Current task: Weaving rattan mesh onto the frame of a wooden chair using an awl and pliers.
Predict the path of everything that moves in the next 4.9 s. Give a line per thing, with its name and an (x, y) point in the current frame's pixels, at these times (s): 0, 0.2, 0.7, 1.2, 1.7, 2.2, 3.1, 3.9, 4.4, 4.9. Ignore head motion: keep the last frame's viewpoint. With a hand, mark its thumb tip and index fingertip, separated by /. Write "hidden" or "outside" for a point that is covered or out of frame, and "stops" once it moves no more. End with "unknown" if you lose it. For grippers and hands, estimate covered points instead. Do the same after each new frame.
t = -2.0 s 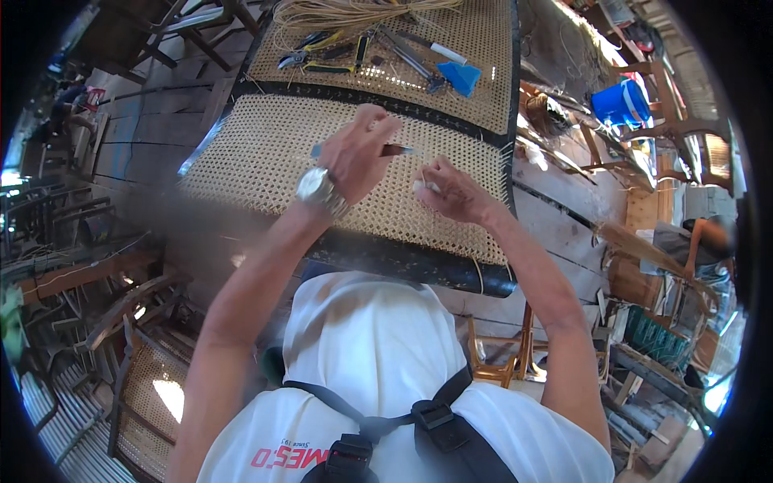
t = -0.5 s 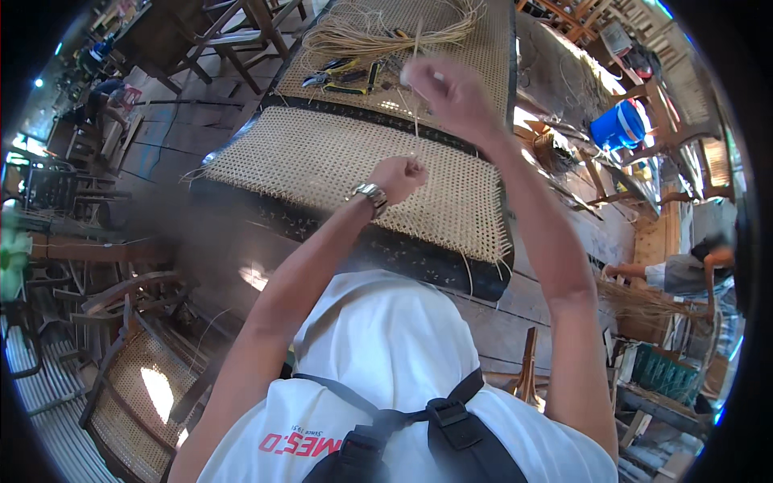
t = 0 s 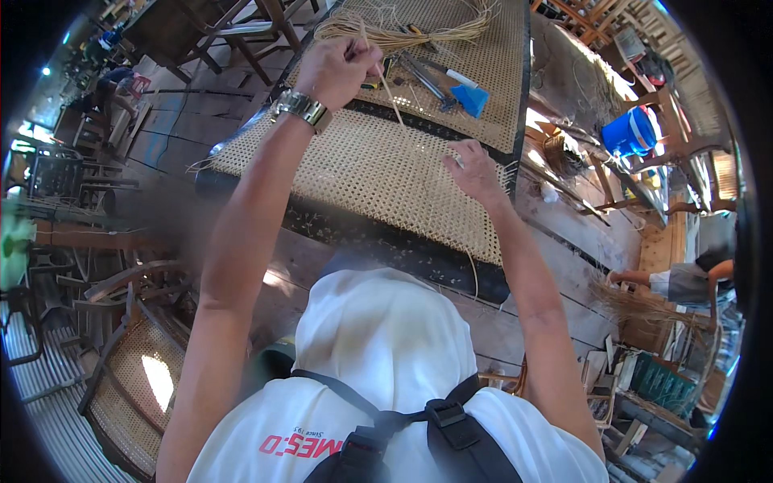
small metal knife: hidden hidden hidden (416, 177) (404, 174) (404, 186) (411, 189) (390, 177) (408, 181) (408, 184)
small white rag: (459, 159) (469, 146) stops
thin rattan strand: (393, 103) (405, 107) (516, 211) (434, 201) (427, 199) (428, 203) (432, 201) (421, 195) (427, 201) (422, 197)
left hand: (376, 52)/(373, 62) (383, 35)/(380, 48) (458, 236)/(459, 228) (414, 174)/(407, 179) (411, 182)/(401, 183) (415, 194)/(405, 197) (428, 206)/(406, 195) (407, 177)/(402, 186) (411, 192)/(408, 189) (416, 192)/(398, 188)
right hand: (446, 157)/(453, 147) (428, 150)/(416, 158) (584, 175)/(583, 170) (444, 201)/(449, 203) (450, 204)/(456, 208) (439, 205)/(444, 209) (446, 189)/(450, 197) (433, 202)/(441, 209) stops

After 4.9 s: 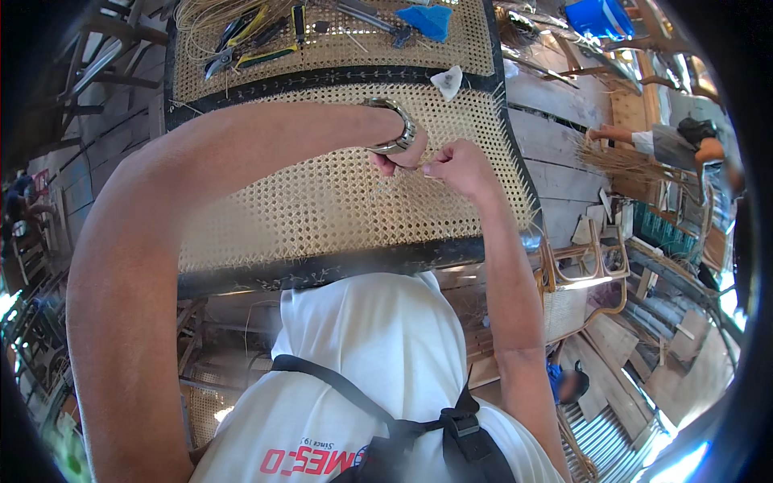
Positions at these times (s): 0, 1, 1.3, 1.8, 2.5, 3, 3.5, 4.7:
small metal knife: (396, 161) (378, 159) (369, 157) (391, 162) (374, 163) hidden hidden (403, 152)
thin rattan strand: (417, 169) (416, 159) (415, 160) (425, 163) (426, 156) (420, 164) (438, 145) (417, 136)
left hand: (408, 166)/(387, 170) (398, 170)/(391, 175) (395, 163)/(385, 174) (402, 169)/(395, 173) (402, 171)/(397, 178) (391, 152)/(371, 144) (410, 156)/(386, 141) (400, 162)/(396, 142)

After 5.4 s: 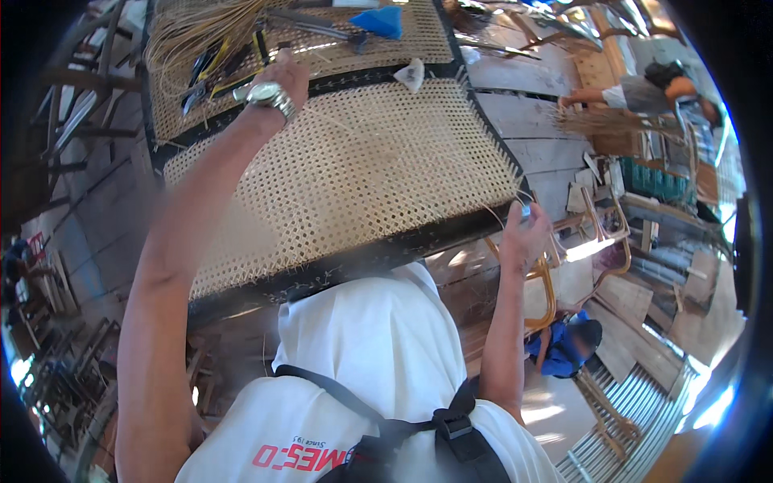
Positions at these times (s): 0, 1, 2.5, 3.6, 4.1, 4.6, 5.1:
small metal knife: (249, 91) (403, 199) (376, 164) (364, 159) (362, 160) (361, 150) (366, 157)
thin rattan strand: (356, 124) (356, 124) (398, 151) stops
left hand: (318, 88)/(302, 81) (417, 202)/(407, 194) (367, 166)/(360, 167) (373, 156)/(362, 167) (371, 157)/(359, 172) (366, 151)/(352, 157) (376, 155)/(368, 164)
right hand: (514, 202)/(529, 200) (523, 191)/(524, 183) (413, 154)/(417, 156) (401, 153)/(412, 151) (401, 155)/(406, 153) (408, 158)/(410, 157) (404, 157)/(413, 156)

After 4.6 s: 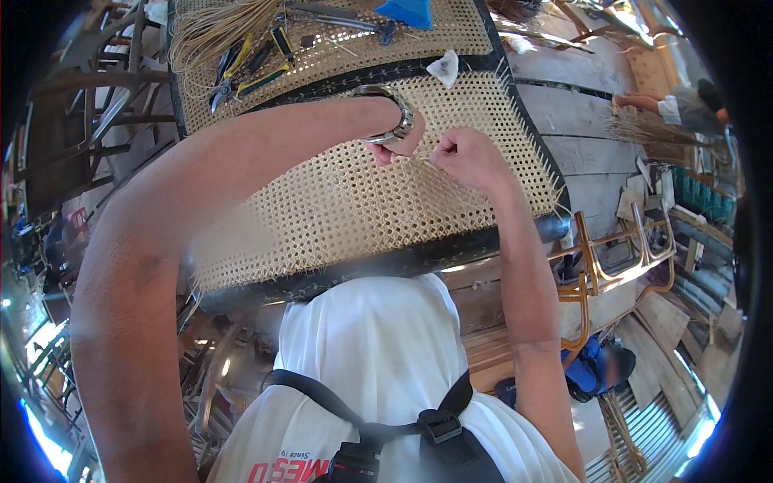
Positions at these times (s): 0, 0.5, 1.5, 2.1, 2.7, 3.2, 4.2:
small metal knife: (390, 150) (397, 156) (379, 129) (391, 141) (402, 151) hidden hidden
thin rattan strand: (423, 161) (421, 158) (426, 164) (423, 163) (415, 154) (416, 158) (389, 129)
left hand: (396, 150)/(380, 156) (408, 154)/(398, 164) (382, 128)/(367, 140) (387, 155)/(385, 159) (398, 153)/(384, 152) (396, 157)/(382, 152) (353, 113)/(334, 109)
right hand: (440, 159)/(444, 158) (437, 158)/(447, 156) (422, 141)/(430, 145) (428, 149)/(437, 151) (425, 151)/(429, 155) (424, 150)/(432, 151) (423, 164)/(427, 160)

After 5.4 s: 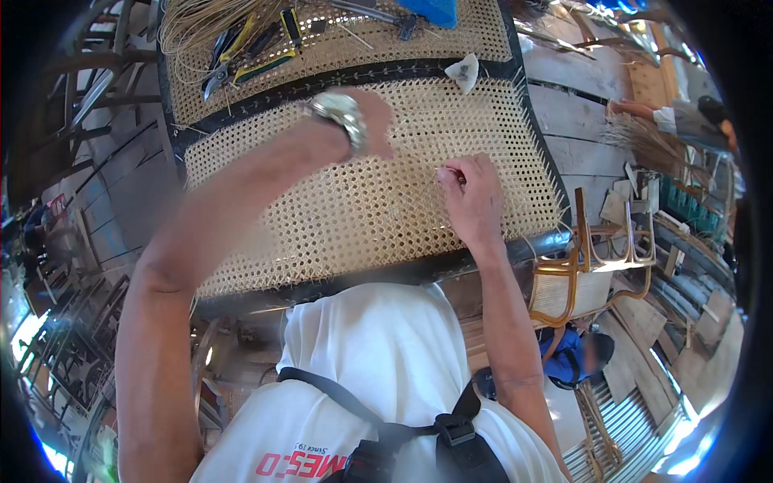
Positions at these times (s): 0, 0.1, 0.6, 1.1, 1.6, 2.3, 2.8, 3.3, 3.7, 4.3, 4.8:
small metal knife: hidden (377, 135) (369, 82) (407, 118) (397, 151) hidden hidden (399, 146) (407, 147) (393, 140) (381, 135)
thin rattan strand: (444, 169) (439, 163) (393, 120) (463, 148) (420, 170) (420, 174) (394, 118) (422, 164) (420, 164) (433, 137) (418, 160)
left hand: (386, 154)/(360, 134) (415, 168)/(397, 151) (385, 101)/(351, 84) (437, 163)/(395, 119) (375, 146)/(370, 146) (402, 156)/(393, 151) (392, 129)/(357, 129) (389, 146)/(376, 138) (386, 155)/(376, 155) (339, 100)/(307, 97) (373, 135)/(362, 130)
right hand: (447, 174)/(453, 161) (443, 175)/(448, 169) (403, 130)/(406, 128) (498, 128)/(487, 120) (438, 150)/(442, 154) (431, 154)/(436, 154) (401, 123)/(393, 115) (421, 139)/(436, 141) (419, 147)/(428, 151) (418, 143)/(421, 135) (410, 136)/(425, 135)

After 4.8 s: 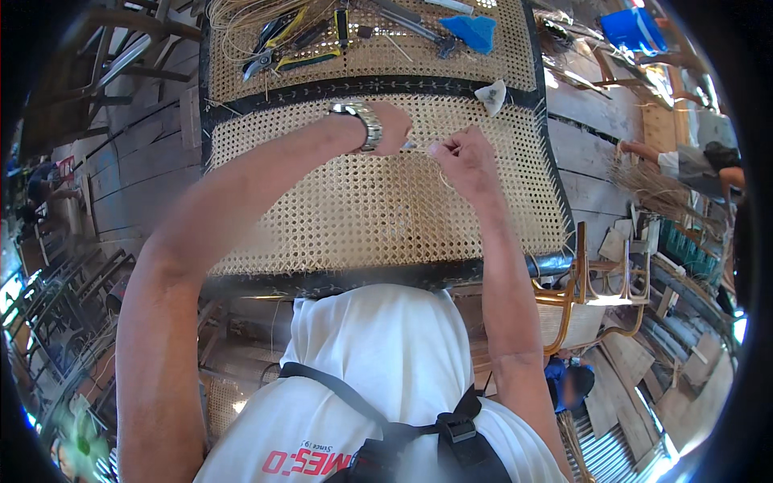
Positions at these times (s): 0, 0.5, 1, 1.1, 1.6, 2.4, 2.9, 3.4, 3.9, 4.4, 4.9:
small metal knife: (407, 145) (405, 149) (404, 153) (406, 152) (403, 83) (377, 107) (398, 127) (334, 95) (311, 101) (307, 100) (301, 97)
thin rattan strand: (440, 173) (440, 174) (424, 151) (429, 151) (447, 174) (442, 168) (447, 168) (451, 170) (448, 173) stops
left hand: (400, 143)/(389, 138) (400, 154)/(395, 149) (414, 149)/(395, 155) (421, 148)/(394, 158) (403, 98)/(377, 89) (386, 125)/(365, 112) (399, 141)/(379, 136) (347, 116)/(332, 115) (334, 113)/(321, 117) (333, 109)/(319, 116) (327, 101)/(320, 108)
right hand: (435, 149)/(448, 150) (439, 150)/(449, 157) (428, 152)/(432, 155) (429, 154)/(432, 153) (461, 175)/(471, 184) (443, 176)/(452, 171) (453, 176)/(454, 173) (452, 172)/(457, 176) (461, 176)/(459, 176) (462, 183)/(460, 181) (458, 179)/(462, 183)

